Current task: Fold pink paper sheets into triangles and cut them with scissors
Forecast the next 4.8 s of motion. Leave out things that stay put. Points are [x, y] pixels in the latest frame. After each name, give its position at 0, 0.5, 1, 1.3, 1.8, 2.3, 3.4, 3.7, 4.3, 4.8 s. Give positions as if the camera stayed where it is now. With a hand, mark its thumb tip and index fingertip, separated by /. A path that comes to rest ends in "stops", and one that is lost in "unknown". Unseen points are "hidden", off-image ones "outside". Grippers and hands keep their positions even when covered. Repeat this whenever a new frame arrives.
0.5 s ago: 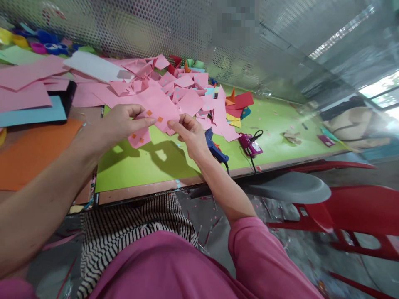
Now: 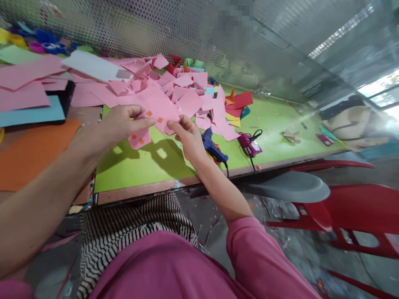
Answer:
pink paper cutout with orange squares: [153, 113] [154, 115] [154, 116] [154, 119] [153, 119] [153, 117] [155, 111] [157, 108] [169, 76] [163, 80]
right hand: [166, 119]/[175, 128] [176, 126]/[173, 119] [173, 128]/[170, 129] [172, 133]/[170, 134] [175, 136]/[167, 134] [183, 133]/[178, 127] [171, 122]/[178, 114] [178, 112]/[181, 108] [156, 149]/[151, 148] [158, 150]/[152, 149]

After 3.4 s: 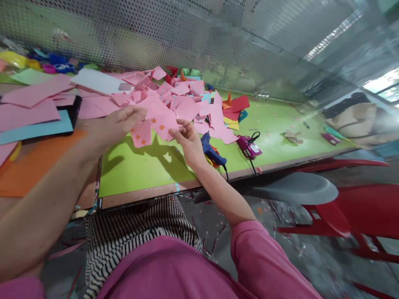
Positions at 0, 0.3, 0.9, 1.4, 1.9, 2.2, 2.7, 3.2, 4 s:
pink paper cutout with orange squares: [154, 120] [155, 117] [166, 87] [161, 91] stops
large plain pink paper sheet: hidden hidden hidden hidden hidden hidden hidden [129, 83] [91, 4]
left hand: [147, 115]/[146, 118] [140, 124]/[140, 118] [157, 80]/[154, 78] [145, 62]/[147, 67] [82, 110]/[87, 117] [98, 112]/[98, 106] [134, 113]/[138, 115] [100, 47]/[105, 53] [86, 117]/[106, 83]
right hand: [168, 128]/[175, 121] [174, 119]/[178, 115] [156, 155]/[151, 154] [157, 156]/[152, 154] [161, 145]/[159, 149] [156, 149]/[161, 157] [157, 152]/[159, 159] [157, 149]/[157, 152] [157, 141]/[162, 117]

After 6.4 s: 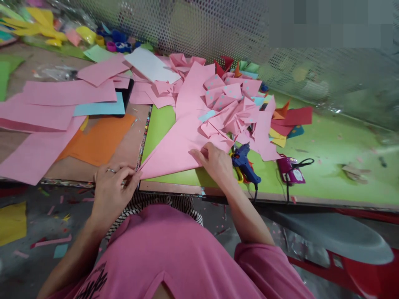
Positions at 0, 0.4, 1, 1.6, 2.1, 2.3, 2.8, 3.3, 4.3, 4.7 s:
large plain pink paper sheet: [178, 149] [177, 150] [178, 151] [175, 148] [179, 144] [182, 144] [179, 143] [181, 150] [224, 143] [209, 152]
left hand: [140, 172]/[136, 178] [140, 171]/[134, 179] [147, 181]/[139, 187] [147, 183]/[137, 181] [168, 190]/[165, 170] [174, 192]/[169, 170] [165, 194]/[165, 174] [148, 196]/[146, 191] [200, 137]/[190, 131] [208, 122]/[192, 119]
right hand: [191, 150]/[202, 154] [191, 149]/[201, 151] [193, 146]/[202, 148] [192, 145]/[203, 147] [195, 141]/[207, 143] [197, 140]/[208, 143] [175, 169]/[170, 157] [170, 187]/[169, 169] [317, 160]/[293, 140] [338, 143]/[304, 140]

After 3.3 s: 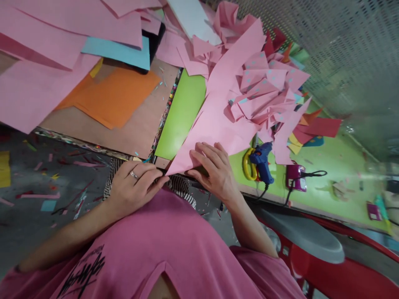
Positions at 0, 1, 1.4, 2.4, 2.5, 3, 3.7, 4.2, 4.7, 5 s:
large plain pink paper sheet: [211, 133] [362, 135] [303, 144] [296, 168] [271, 158] [270, 160] [265, 147] [259, 152] [255, 168] [254, 168]
left hand: [163, 175]/[164, 171] [357, 115]/[273, 107] [321, 99]/[263, 94] unknown

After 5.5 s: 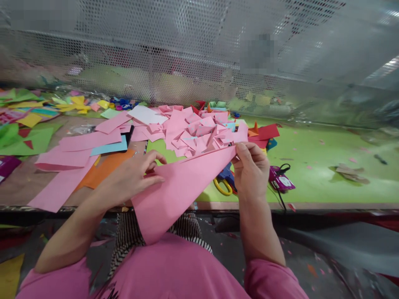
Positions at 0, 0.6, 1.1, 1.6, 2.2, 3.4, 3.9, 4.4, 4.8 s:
large plain pink paper sheet: [175, 188] [171, 186] [172, 187] [173, 188] [175, 194] [179, 203] [180, 207] [190, 128] [175, 154]
left hand: [164, 174]/[162, 165] [160, 172]/[159, 167] [165, 171]/[157, 175] [165, 168]/[160, 173] [169, 180]/[158, 187] unknown
right hand: [238, 144]/[237, 149] [234, 145]/[233, 150] [233, 146]/[233, 152] [232, 148]/[232, 154] [230, 150]/[231, 156] [220, 166]/[217, 164] [231, 166]/[221, 169] [208, 166]/[196, 171] [184, 157]/[186, 169]

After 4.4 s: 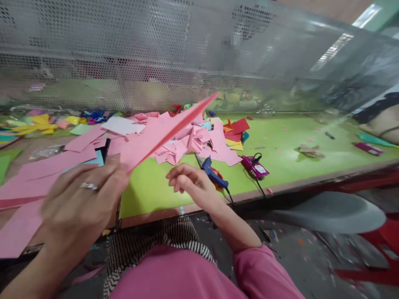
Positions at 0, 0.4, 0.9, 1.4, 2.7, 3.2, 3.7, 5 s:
large plain pink paper sheet: [156, 135] [150, 161] [142, 179] [145, 181] [149, 187] [151, 186] [157, 176] [145, 179]
left hand: [119, 183]/[129, 169] [152, 184]/[153, 186] [155, 143]/[152, 143] [146, 133]/[139, 140] [143, 150]/[139, 152] [145, 167]/[145, 168] [147, 181]/[146, 183] [139, 158]/[139, 156]
right hand: [175, 170]/[170, 176] [159, 162]/[165, 174] [158, 173]/[174, 176] [158, 163]/[170, 173] [160, 169]/[175, 178] [162, 164]/[178, 173] [167, 159]/[182, 167] [155, 166]/[178, 171]

